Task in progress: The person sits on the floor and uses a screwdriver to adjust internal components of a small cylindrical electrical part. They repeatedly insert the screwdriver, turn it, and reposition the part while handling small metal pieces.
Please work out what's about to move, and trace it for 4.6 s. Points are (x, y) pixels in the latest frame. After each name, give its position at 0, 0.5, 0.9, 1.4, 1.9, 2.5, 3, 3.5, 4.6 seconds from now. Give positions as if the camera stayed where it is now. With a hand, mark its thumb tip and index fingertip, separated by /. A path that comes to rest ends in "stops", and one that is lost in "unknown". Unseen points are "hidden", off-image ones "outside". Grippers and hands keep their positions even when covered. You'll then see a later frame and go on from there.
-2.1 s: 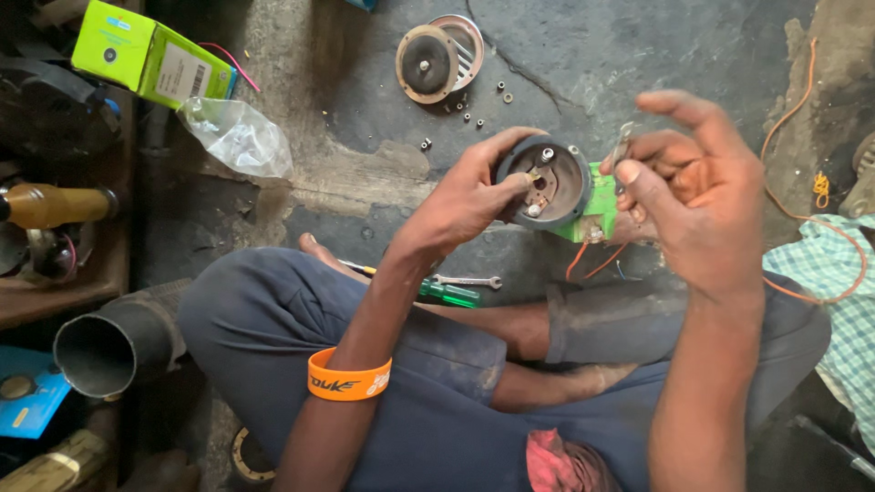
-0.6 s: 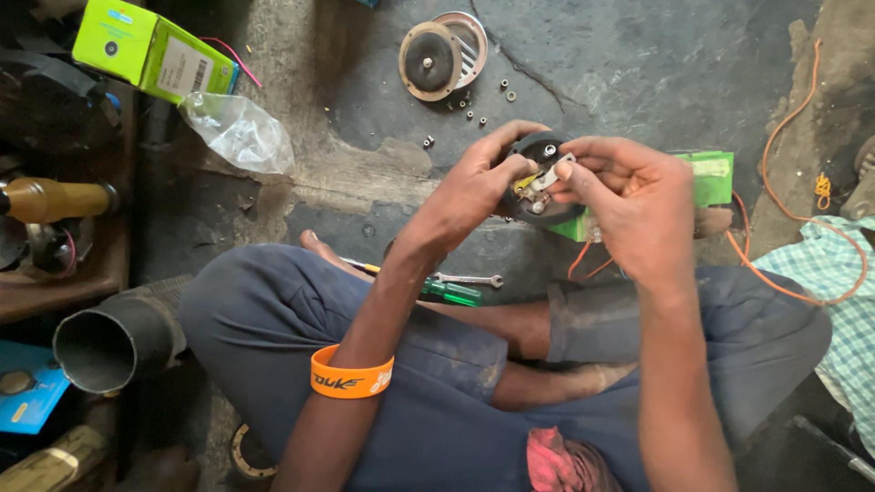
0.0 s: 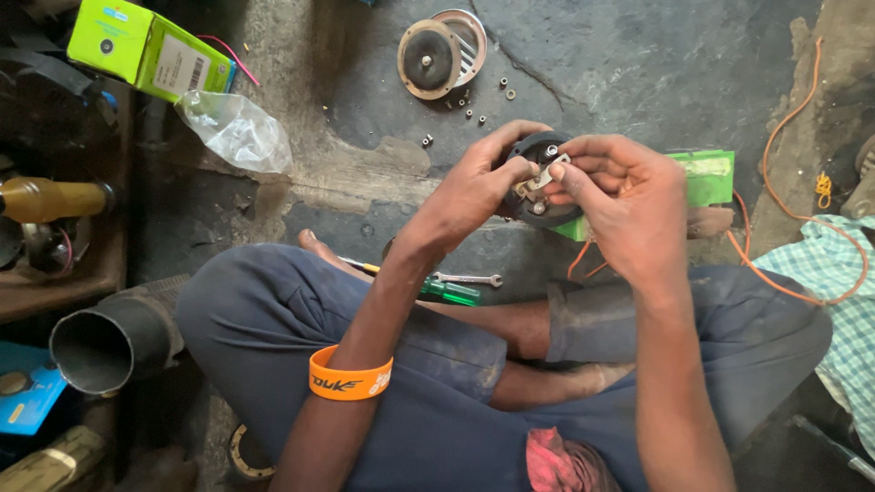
round black horn housing: (541, 180) (541, 178) (537, 168) (525, 155) (527, 173) (522, 166) (528, 165) (531, 168) (539, 171)
flat silver metal strip: (548, 172) (552, 180) (594, 143) (604, 155) (554, 186) (536, 166) (538, 163) stops
left hand: (528, 167)/(550, 142) (528, 165)/(551, 141) (527, 169)/(537, 133) (517, 159)/(523, 103) (513, 157)/(537, 129) (521, 164)/(547, 125) (527, 174)/(549, 126) (534, 170)/(551, 124) (542, 176)/(556, 126)
right hand: (560, 165)/(560, 149) (577, 169)/(580, 157) (627, 156)/(630, 153) (614, 171)/(605, 157) (570, 181)/(570, 144) (542, 178)/(550, 143) (544, 178)/(555, 142) (544, 170)/(559, 141) (572, 165)/(572, 138)

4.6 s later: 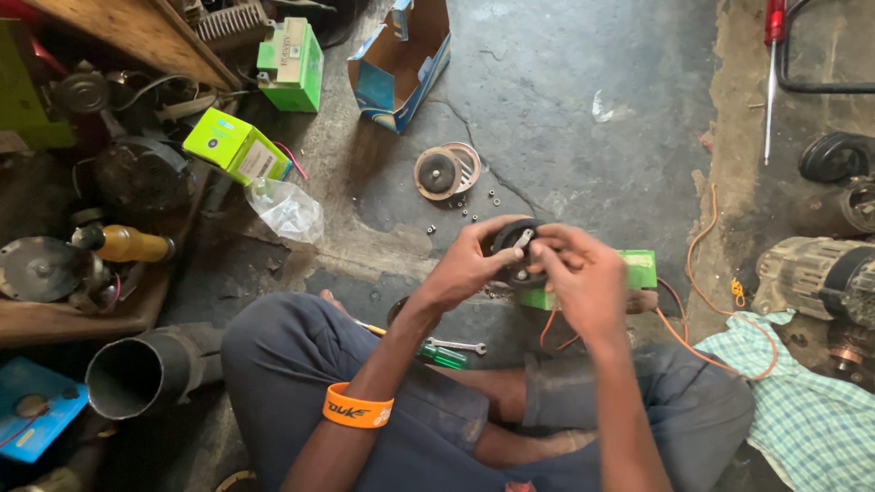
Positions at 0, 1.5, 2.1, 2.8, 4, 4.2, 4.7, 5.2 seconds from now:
flat silver metal strip: (521, 243) (518, 250) (516, 243) (550, 242) (563, 246) stops
left hand: (523, 254)/(532, 225) (509, 247)/(542, 227) (505, 243)/(536, 215) (516, 250)/(540, 216) (524, 257)/(534, 224) (524, 258)/(533, 225) (511, 244)/(523, 220) (501, 233)/(514, 220)
right hand: (544, 249)/(543, 233) (556, 250)/(542, 238) (576, 233)/(570, 229) (553, 247)/(551, 248) (566, 248)/(569, 225) stops

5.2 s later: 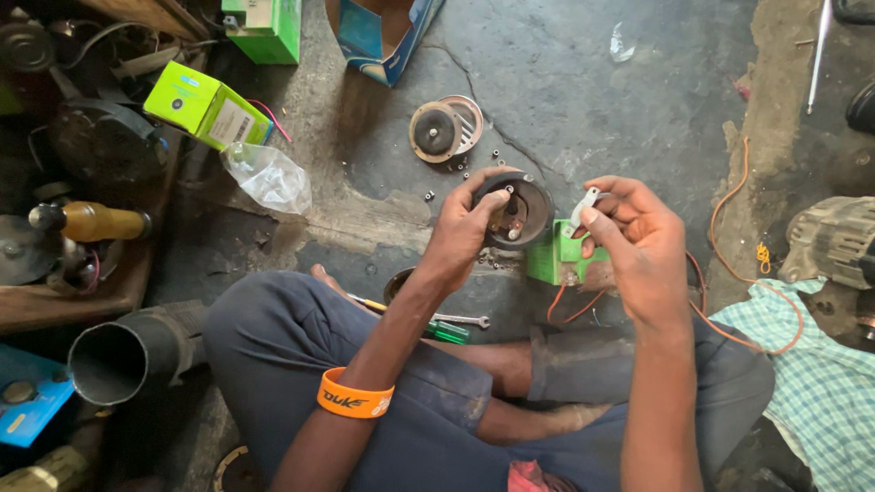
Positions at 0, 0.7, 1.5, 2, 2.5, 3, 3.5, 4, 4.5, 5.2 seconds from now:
round black horn housing: (513, 210) (522, 214) (529, 218) (529, 219) (529, 221) (528, 222) (527, 222) (528, 225) (532, 234) (535, 257)
flat silver metal strip: (582, 210) (551, 220) (533, 222) (533, 221) (532, 219) (530, 218) (528, 217) (527, 217) (522, 226) (530, 245)
left hand: (504, 194)/(519, 179) (508, 206)/(530, 183) (514, 221)/(537, 187) (517, 223)/(539, 187) (517, 229)/(539, 187) (522, 229)/(541, 186) (521, 230)/(539, 186) (521, 232)/(542, 187) (518, 231)/(538, 202) (517, 247)/(559, 222)
right hand: (585, 215)/(588, 189) (561, 219)/(560, 199) (544, 218)/(542, 203) (545, 217)/(543, 200) (544, 217)/(544, 200) (541, 218)/(544, 197) (542, 217)/(545, 196) (539, 216)/(544, 198) (601, 205)/(591, 190) (578, 281)/(556, 228)

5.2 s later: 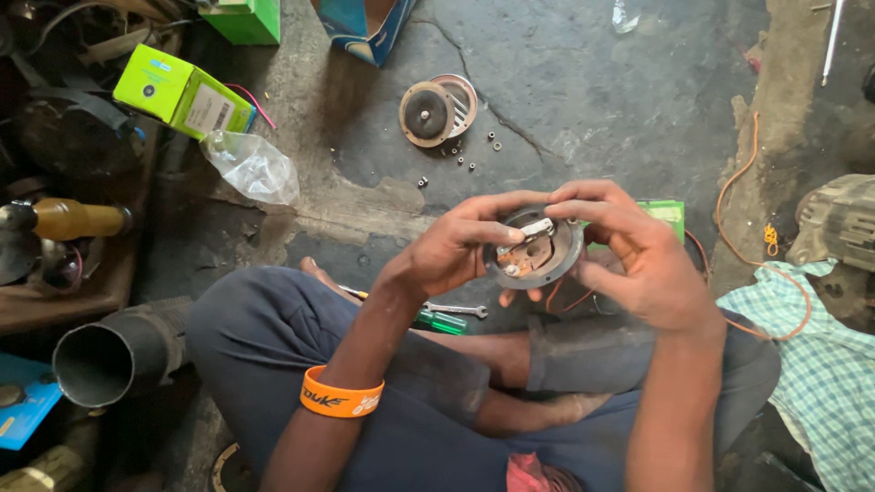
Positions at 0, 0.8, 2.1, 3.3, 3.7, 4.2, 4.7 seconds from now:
round black horn housing: (533, 246) (533, 265) (526, 218) (408, 137) (390, 126) (408, 131) (411, 130)
green and yellow screwdriver: (417, 316) (417, 316) (417, 316) (439, 331) (521, 248) (540, 229) (537, 225)
left hand: (513, 236)/(558, 207) (516, 248)/(551, 226) (548, 248)/(507, 226) (416, 132)/(428, 128) (402, 118)/(409, 115) (429, 125)/(431, 115) (432, 127)/(432, 118)
right hand: (579, 271)/(556, 214) (554, 285)/(548, 243) (545, 247)/(542, 219) (492, 311)/(480, 290) (573, 262)/(567, 234) (569, 249)/(575, 222) (570, 247)/(578, 219)

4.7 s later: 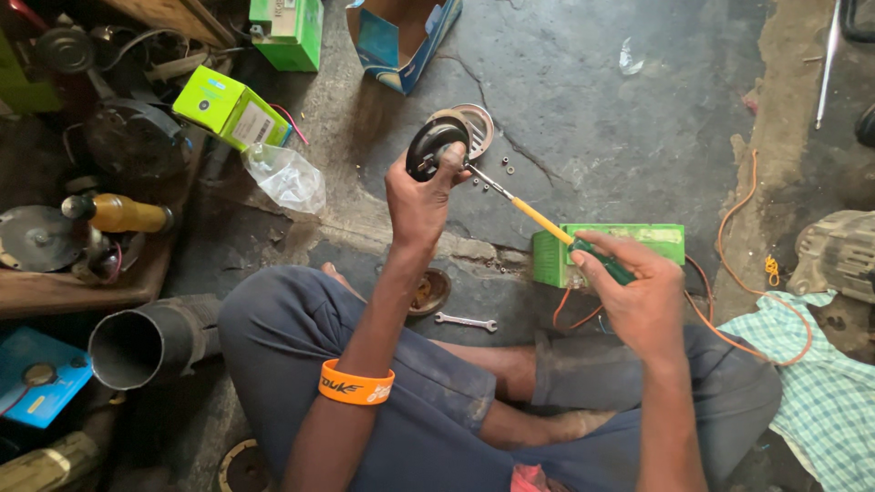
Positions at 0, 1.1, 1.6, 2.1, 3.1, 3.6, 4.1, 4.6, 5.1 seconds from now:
round black horn housing: (439, 149) (444, 146) (445, 151) (448, 150) (448, 149) (449, 160) (569, 270) (569, 270) (568, 258)
green and yellow screwdriver: (544, 223) (546, 232) (550, 232) (551, 231) (550, 231) (543, 243) (620, 199) (633, 197) (640, 197)
left hand: (458, 145)/(458, 141) (473, 148)/(447, 161) (475, 154)/(446, 165) (475, 155)/(448, 165) (469, 153)/(445, 160) (479, 167)/(453, 154) (556, 265)/(567, 244) (556, 264)/(572, 228) (570, 282)/(569, 209)
right hand: (577, 257)/(585, 233) (572, 261)/(569, 278) (566, 262)/(574, 263) (563, 271)/(580, 262) (555, 269)/(574, 259) (575, 266)/(544, 292) (622, 262)/(591, 236) (615, 266)/(592, 239) (613, 256)/(597, 241)

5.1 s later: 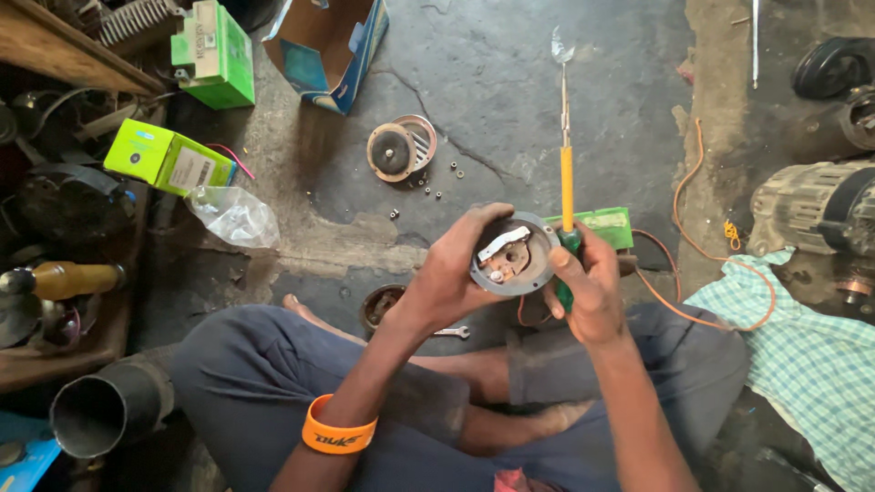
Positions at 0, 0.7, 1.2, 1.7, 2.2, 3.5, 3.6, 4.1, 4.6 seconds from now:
round black horn housing: (514, 256) (514, 258) (514, 256) (516, 256) (517, 266) (534, 257) (533, 257) (530, 257) (521, 260)
flat silver metal strip: (503, 243) (507, 243) (510, 241) (511, 239) (513, 248) (537, 243) (536, 245) (530, 239) (522, 248)
green and yellow screwdriver: (567, 189) (571, 191) (576, 192) (584, 189) (540, 195) (578, 189) (577, 189) (576, 189) (562, 192)
left hand: (519, 280)/(506, 207) (523, 284)/(515, 209) (531, 309)/(518, 207) (537, 304)/(511, 216) (526, 317)/(502, 214) (522, 310)/(517, 248) (521, 311)/(518, 247) (517, 313)/(508, 232) (522, 314)/(506, 224)
right hand: (557, 249)/(544, 233) (559, 266)/(543, 235) (551, 268)/(548, 229) (554, 267)/(553, 240) (551, 283)/(545, 222) (552, 289)/(567, 221) (550, 289)/(565, 221) (547, 286)/(562, 222) (544, 286)/(553, 225)

